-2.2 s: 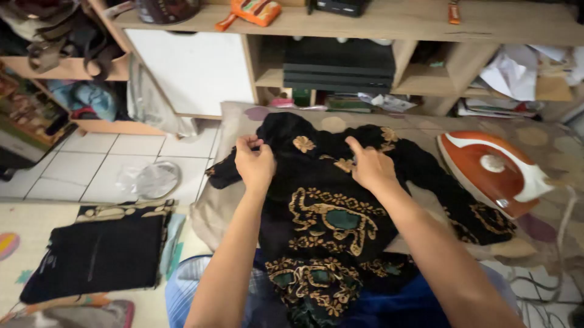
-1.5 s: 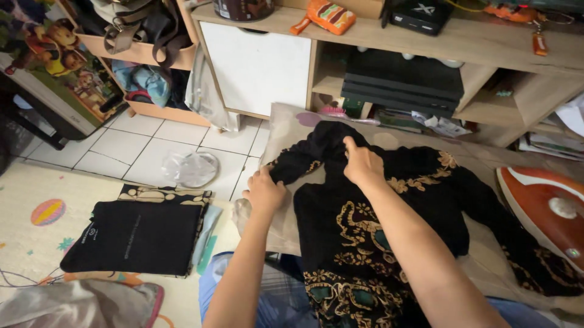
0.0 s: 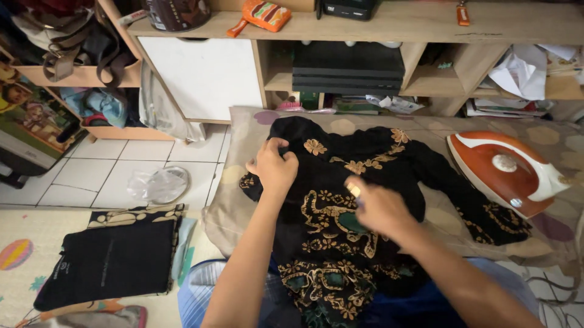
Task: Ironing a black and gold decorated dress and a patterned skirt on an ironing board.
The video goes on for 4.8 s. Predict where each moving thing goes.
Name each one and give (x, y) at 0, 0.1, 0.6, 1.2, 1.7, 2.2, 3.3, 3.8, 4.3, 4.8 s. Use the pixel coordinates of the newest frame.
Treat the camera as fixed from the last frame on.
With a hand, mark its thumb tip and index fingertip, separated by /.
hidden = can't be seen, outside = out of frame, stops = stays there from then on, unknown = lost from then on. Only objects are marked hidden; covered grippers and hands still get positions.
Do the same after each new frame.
black dress with gold pattern: (339, 208) (342, 208) (342, 198) (346, 195) (350, 197) (341, 197) (350, 197) (352, 193) (342, 197) (341, 197)
purple spray bottle with gold nozzle: (360, 200) (376, 192) (402, 173) (417, 167) outside hidden outside stops
left hand: (285, 156)/(285, 146) (289, 155)/(289, 145) (308, 138)/(308, 131) (359, 134)/(358, 124) (451, 154)/(453, 146) (419, 162)/(417, 150) (406, 135)/(408, 119) (344, 92)/(342, 92) (364, 119)/(357, 102) (356, 159)/(358, 146)
right hand: (362, 211)/(351, 181) (373, 202)/(363, 169) (398, 183)/(395, 150) (401, 165)/(420, 136) outside (554, 145)/(559, 138) (496, 215)/(509, 189) (546, 172)/(551, 165) (509, 169)/(509, 167) (546, 157)/(571, 154)

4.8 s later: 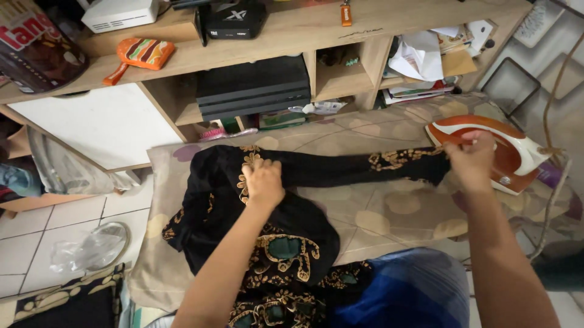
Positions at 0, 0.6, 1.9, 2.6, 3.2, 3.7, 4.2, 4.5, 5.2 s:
orange and white iron: (493, 153) (493, 153) (493, 153) (493, 153) (493, 153) (493, 153) (481, 143) (477, 143) (431, 146)
left hand: (276, 184)/(275, 170) (264, 168)/(262, 161) (263, 136)/(263, 138) (263, 122)/(266, 123) (311, 194)/(304, 174) (275, 208)/(274, 196) (287, 152)/(291, 146) (283, 151)/(278, 144) (281, 153)/(277, 148)
right hand: (448, 142)/(467, 135) (429, 172)/(427, 168) (467, 151)/(462, 141) (470, 117)/(470, 108) (444, 187)/(444, 186) (450, 187)/(450, 188) (474, 129)/(490, 114) (471, 130)/(495, 131) (418, 141)/(447, 143)

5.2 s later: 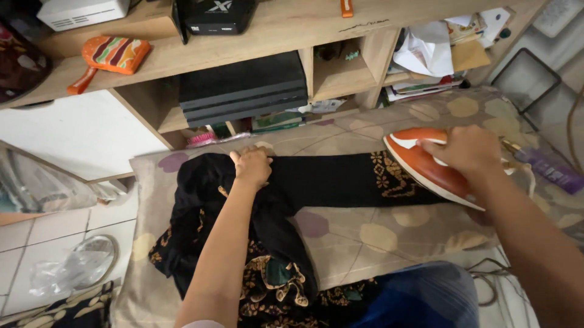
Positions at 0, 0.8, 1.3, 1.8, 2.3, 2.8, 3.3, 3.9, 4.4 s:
black dress with gold pattern: (260, 241) (244, 253) (236, 267) (246, 266) (235, 265) (247, 253) (249, 248) (258, 266) (256, 255)
orange and white iron: (438, 166) (328, 189) (295, 189) (307, 224) (303, 196) (428, 185) (379, 181) (339, 200) (483, 193)
left hand: (270, 162)/(266, 156) (269, 219)/(266, 209) (236, 214)/(241, 210) (253, 214)/(256, 211) (260, 215)/(266, 213) (315, 210)/(302, 188) (309, 216)/(288, 189) (261, 205)/(246, 174) (340, 184)/(330, 165)
right hand: (420, 150)/(451, 151) (311, 170)/(338, 160) (281, 154)/(305, 153) (294, 184)/(322, 184) (291, 162)/(318, 159) (410, 155)/(442, 153) (361, 179)/(375, 153) (320, 189)/(334, 169) (457, 172)/(490, 162)

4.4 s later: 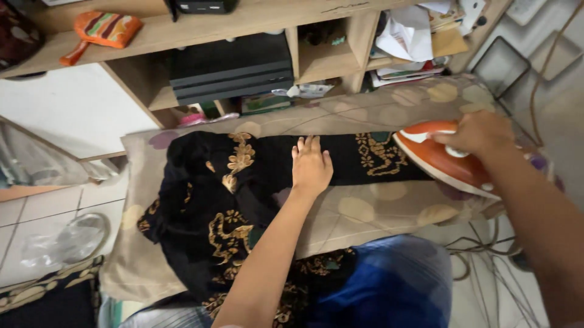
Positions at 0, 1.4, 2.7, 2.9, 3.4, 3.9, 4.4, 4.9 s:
black dress with gold pattern: (246, 219) (248, 217) (254, 202) (254, 202) (255, 199) (259, 214) (335, 233) (355, 241)
orange and white iron: (452, 157) (320, 153) (443, 103) stops
left hand: (325, 154)/(315, 136) (212, 143)/(208, 136) (344, 167)/(334, 144) (348, 169)/(338, 150) (326, 161)/(327, 158) (207, 202)/(171, 189) (199, 199)/(198, 195) (188, 199)/(164, 182)
right hand: (432, 141)/(463, 133) (289, 144)/(314, 134) (425, 85)/(456, 79) (422, 82)/(450, 63) (345, 160)/(341, 153) (306, 164)/(316, 141) (411, 194)/(413, 184) (319, 188)/(323, 162)

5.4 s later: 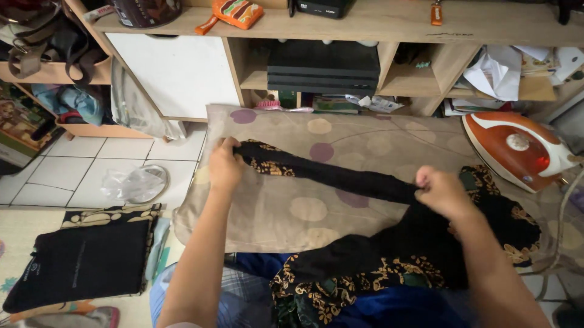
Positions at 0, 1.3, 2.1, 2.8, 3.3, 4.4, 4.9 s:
black dress with gold pattern: (411, 251) (409, 246) (417, 242) (423, 224) (409, 233) stops
left hand: (235, 155)/(236, 145) (245, 154)/(238, 147) (232, 135)/(232, 132) (254, 98)/(252, 92) (241, 166)/(245, 161) (267, 148)/(251, 140) (259, 131)/(252, 136)
right hand: (418, 195)/(420, 185) (416, 170)/(412, 162) (426, 182)/(423, 178) (455, 149)/(459, 145) (405, 223)/(399, 209) (360, 177)/(374, 160) (361, 177)/(375, 160)

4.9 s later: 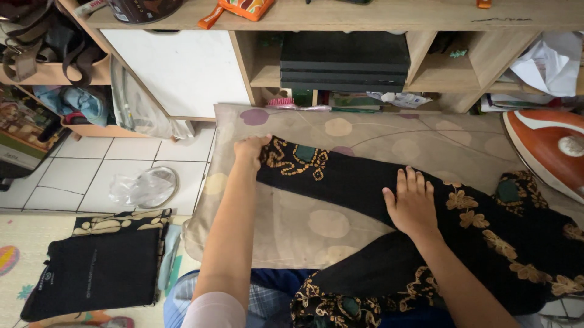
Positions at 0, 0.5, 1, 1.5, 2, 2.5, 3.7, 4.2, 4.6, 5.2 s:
black dress with gold pattern: (447, 255) (450, 253) (450, 253) (449, 254) (449, 253) (449, 255) (442, 247) (437, 244) stops
left hand: (270, 133)/(262, 138) (266, 137)/(255, 129) (274, 137)/(260, 126) (276, 164)/(255, 163) (261, 161)/(250, 159) (266, 167)/(258, 164) (272, 154)/(259, 147) (253, 137)/(246, 134) (261, 139)/(249, 137) (264, 140)/(254, 136)

